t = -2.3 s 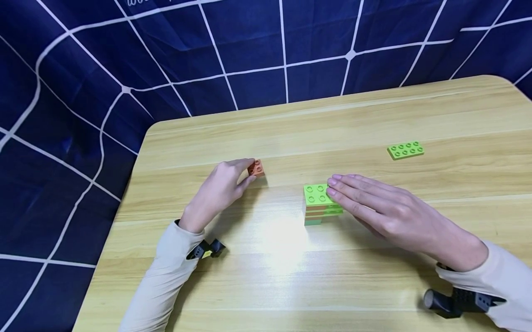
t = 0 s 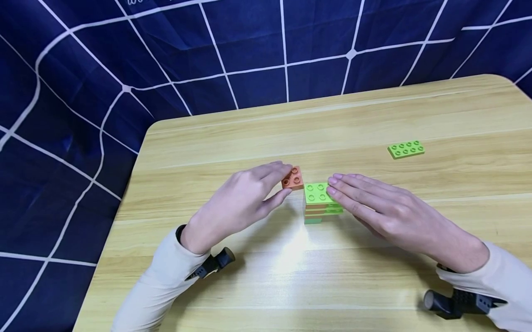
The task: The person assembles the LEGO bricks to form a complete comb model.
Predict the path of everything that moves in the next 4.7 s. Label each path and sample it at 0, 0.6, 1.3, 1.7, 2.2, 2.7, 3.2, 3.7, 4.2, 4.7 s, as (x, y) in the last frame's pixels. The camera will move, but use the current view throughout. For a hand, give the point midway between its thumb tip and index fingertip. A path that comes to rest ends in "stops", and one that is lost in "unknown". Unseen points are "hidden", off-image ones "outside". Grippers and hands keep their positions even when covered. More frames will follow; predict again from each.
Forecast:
orange 2x2 brick: (292, 179) (303, 184) (314, 189) stops
left hand: (300, 181) (311, 185) (320, 190) (322, 190) (323, 191) (324, 191) (317, 192) (316, 201) stops
right hand: (352, 198) (353, 199) (352, 199) (352, 199) (352, 199) (352, 199) (336, 201) (335, 199) (335, 200) (342, 195)

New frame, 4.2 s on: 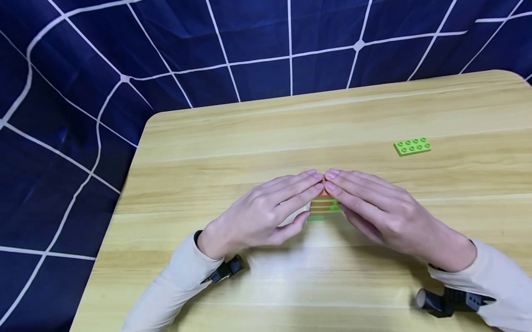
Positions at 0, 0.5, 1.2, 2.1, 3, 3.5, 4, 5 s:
lime green 2x4 plate: (412, 146) (412, 146) (414, 145) (375, 160) (347, 177) stops
right hand: (344, 200) (352, 196) (440, 149) (390, 159) (359, 179) (357, 182) (355, 181) (358, 185)

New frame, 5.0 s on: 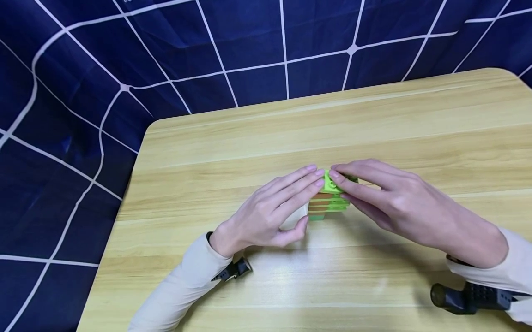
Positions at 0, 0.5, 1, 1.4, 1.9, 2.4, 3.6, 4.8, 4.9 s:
right hand: (349, 187) (346, 190) (343, 189) (351, 187) (355, 189) (353, 193) (351, 192) (337, 195) (338, 195)

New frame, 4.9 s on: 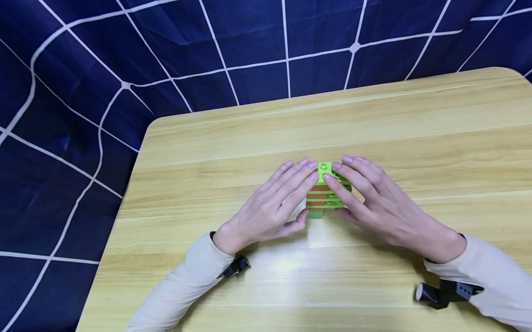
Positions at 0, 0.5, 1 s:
orange 2x2 brick: (319, 188) (320, 181) (320, 176)
lime green 2x4 plate: (330, 172) (329, 165) (327, 161)
right hand: (340, 194) (343, 186) (342, 182)

